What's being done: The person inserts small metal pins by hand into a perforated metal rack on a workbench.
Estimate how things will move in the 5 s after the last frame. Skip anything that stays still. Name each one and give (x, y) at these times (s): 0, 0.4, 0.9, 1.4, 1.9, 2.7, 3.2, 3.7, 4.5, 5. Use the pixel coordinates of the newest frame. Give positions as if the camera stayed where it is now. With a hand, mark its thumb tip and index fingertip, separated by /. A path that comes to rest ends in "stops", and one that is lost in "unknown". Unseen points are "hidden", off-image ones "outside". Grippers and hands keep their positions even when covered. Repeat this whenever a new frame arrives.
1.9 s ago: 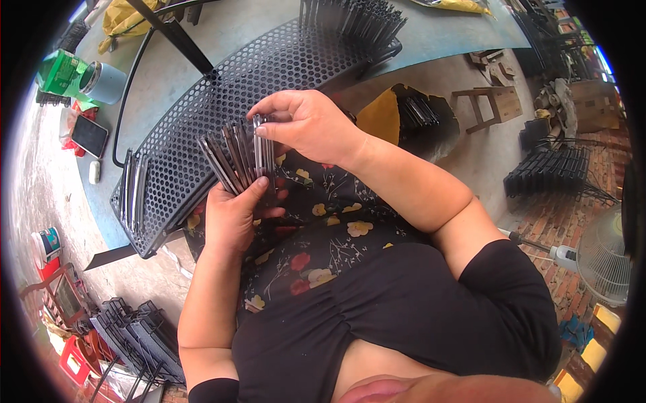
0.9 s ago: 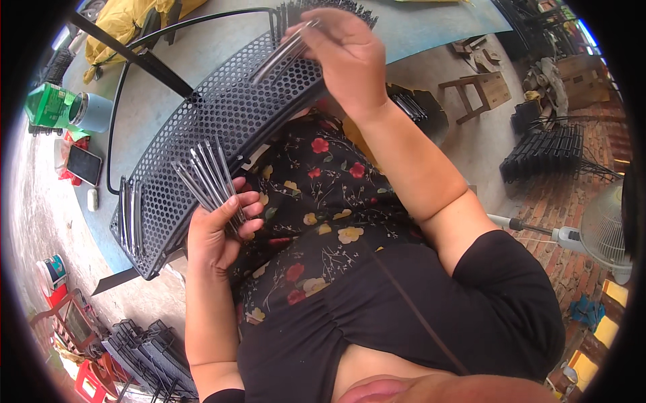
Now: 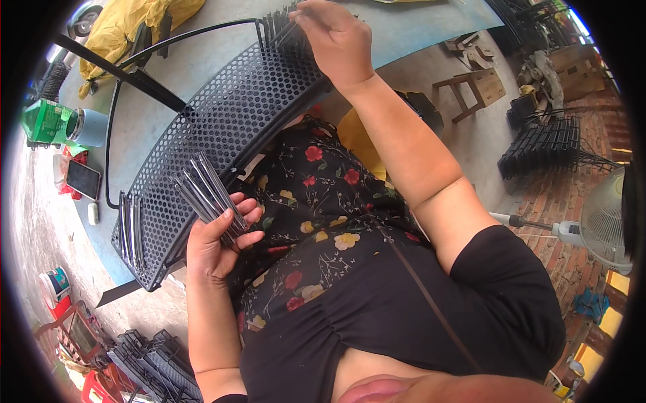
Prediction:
bundle of metal pins: (210, 193) (208, 194) (208, 193) (209, 191) (212, 196) (214, 200) (216, 208) stops
left hand: (229, 210)/(239, 196) (227, 207)/(236, 194) (224, 204)/(231, 192) (231, 203)/(238, 196) (245, 207)/(248, 199) (244, 205)/(248, 194) (234, 219)/(243, 199) (237, 219)/(244, 201) (238, 217)/(246, 202) (239, 224)/(247, 203)
right hand: (305, 11)/(308, 2) (294, 6)/outside (273, 9)/(275, 1) (272, 33)/(275, 25) (229, 165)/(226, 160) (239, 187)/(240, 190) (232, 197)/(230, 194) (231, 193)/(228, 193) (233, 187)/(233, 187) (230, 204)/(230, 199)

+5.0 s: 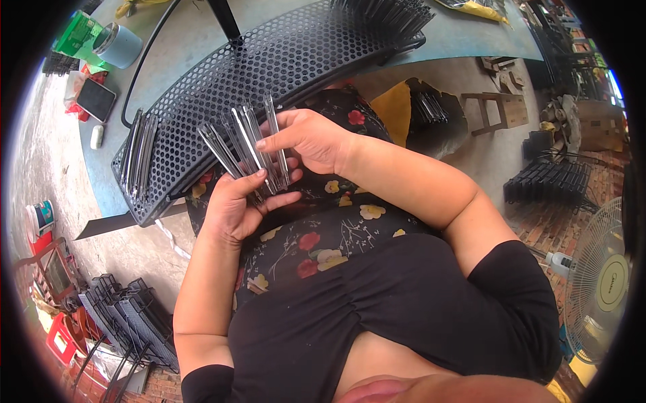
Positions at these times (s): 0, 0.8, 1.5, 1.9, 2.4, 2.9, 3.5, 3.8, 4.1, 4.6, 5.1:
bundle of metal pins: (245, 151) (249, 154) (224, 143) (229, 144) (227, 144) (229, 142) (229, 142) (229, 143) (228, 144) (218, 148) (247, 136)
few metal pins: hidden (277, 145) (399, 17) (406, 14) (401, 17) (397, 18) (391, 17) (380, 16) hidden hidden hidden
left hand: (265, 169)/(275, 150) (273, 175)/(282, 160) (243, 158)/(254, 146) (237, 154)/(252, 140) (238, 153)/(251, 139) (241, 155)/(253, 143) (245, 158)/(254, 145) (245, 158)/(255, 146) (247, 162)/(252, 148) (226, 153)/(235, 146) (252, 155)/(258, 151)
right hand: (261, 145)/(260, 142) (259, 130)/(248, 109) (415, 11)/(411, 3) (433, 7)/outside (431, 12)/(431, 4) (423, 14)/(421, 5) (414, 7)/outside (395, 9)/(394, 1) outside (374, 3)/outside (287, 123)/(287, 118)

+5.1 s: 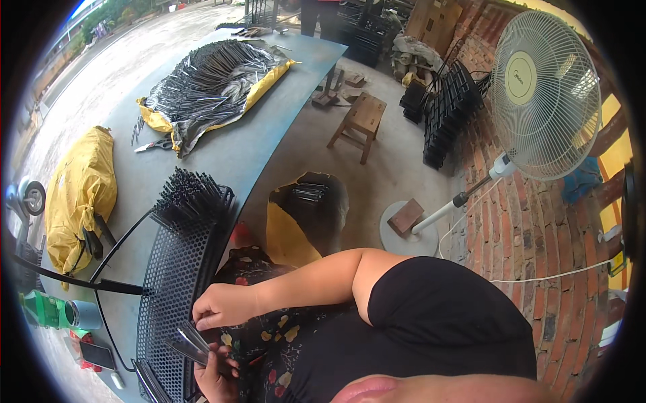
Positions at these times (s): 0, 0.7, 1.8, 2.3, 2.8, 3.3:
bundle of metal pins: (194, 345) (203, 348) (213, 327) (200, 314) (196, 321) (203, 319)
left hand: (208, 350)/(210, 344) (222, 351)/(224, 344) (236, 332)/(240, 327) (217, 316)/(223, 311) (207, 319)/(216, 311) (225, 325)/(229, 319)
right hand: (202, 326)/(202, 322) (209, 337)/(207, 333) (225, 310)/(220, 309) (204, 261)/(202, 261) (209, 289)/(197, 285) (203, 299)/(193, 289)

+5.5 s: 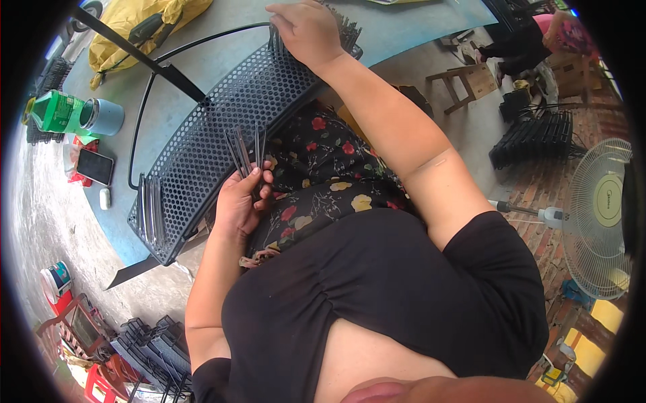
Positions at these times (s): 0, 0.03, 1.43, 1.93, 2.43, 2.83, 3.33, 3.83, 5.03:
bundle of metal pins: (247, 154) (247, 154) (252, 158) (250, 159) (252, 158) (249, 160) (246, 154) (250, 171) (255, 162)
left hand: (256, 166)/(265, 164) (256, 166)/(264, 164) (260, 171)/(266, 169) (258, 171)/(264, 168) (260, 171)/(266, 169) (257, 172)/(263, 170) (250, 166)/(265, 162) (270, 189)/(276, 184) (269, 164)/(274, 170)
right hand: (274, 18)/(271, 8) (272, 20)/(269, 11) (302, 25)/(303, 24) (313, 32)/(313, 29) (291, 37)/(292, 32) (272, 27)/(273, 20) (253, 111)/(246, 117) (242, 164)/(236, 163) (295, 143)/(291, 137)

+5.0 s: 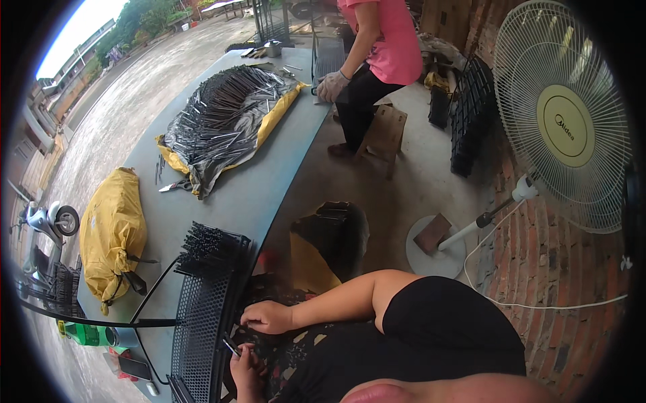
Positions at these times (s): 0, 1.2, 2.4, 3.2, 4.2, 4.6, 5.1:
bundle of metal pins: (233, 349) (252, 340) (248, 342) (217, 366) (251, 364) (254, 364) (248, 363)
left hand: (243, 346)/(250, 348) (257, 338)/(255, 334) (256, 340)/(259, 339) (222, 363)/(229, 359) (274, 378)/(281, 371) (146, 399)/(140, 390) (152, 387)/(142, 370)
right hand: (250, 326)/(245, 323) (242, 329)/(244, 324) (241, 331)/(242, 325) (236, 353)/(228, 344) (245, 365)/(244, 368) (244, 356)/(245, 358) (240, 356)/(243, 360)

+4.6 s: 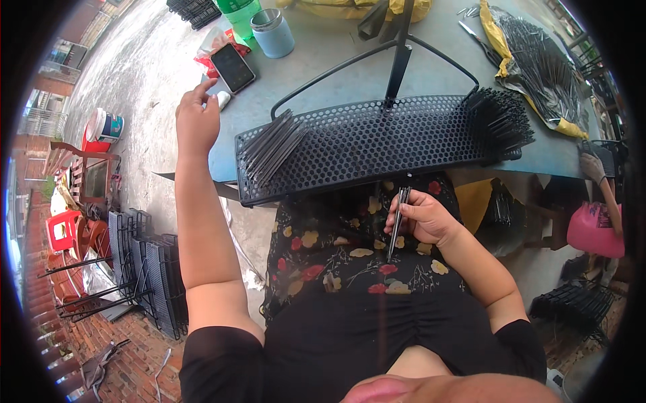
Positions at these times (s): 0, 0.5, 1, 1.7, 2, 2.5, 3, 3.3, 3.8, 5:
bundle of metal pins: (398, 222) (394, 213) (393, 214) (399, 212) (386, 213) stops
left hand: (215, 98)/(221, 84) (223, 98)/(237, 75) (222, 102)/(227, 80) (228, 112)/(225, 103) (215, 121)/(220, 115) (202, 125)/(209, 118) (202, 126)/(206, 120) (203, 130)/(206, 124) (209, 133)/(210, 125) (225, 143)/(213, 135)
right hand: (403, 205)/(397, 206) (400, 200)/(392, 204) (399, 199)/(392, 201) (403, 196)/(395, 198) (379, 190)/(373, 195) (385, 184)/(378, 190) (387, 184)/(380, 190) (386, 183)/(379, 189) (387, 184)/(381, 189) (387, 191)/(383, 194)

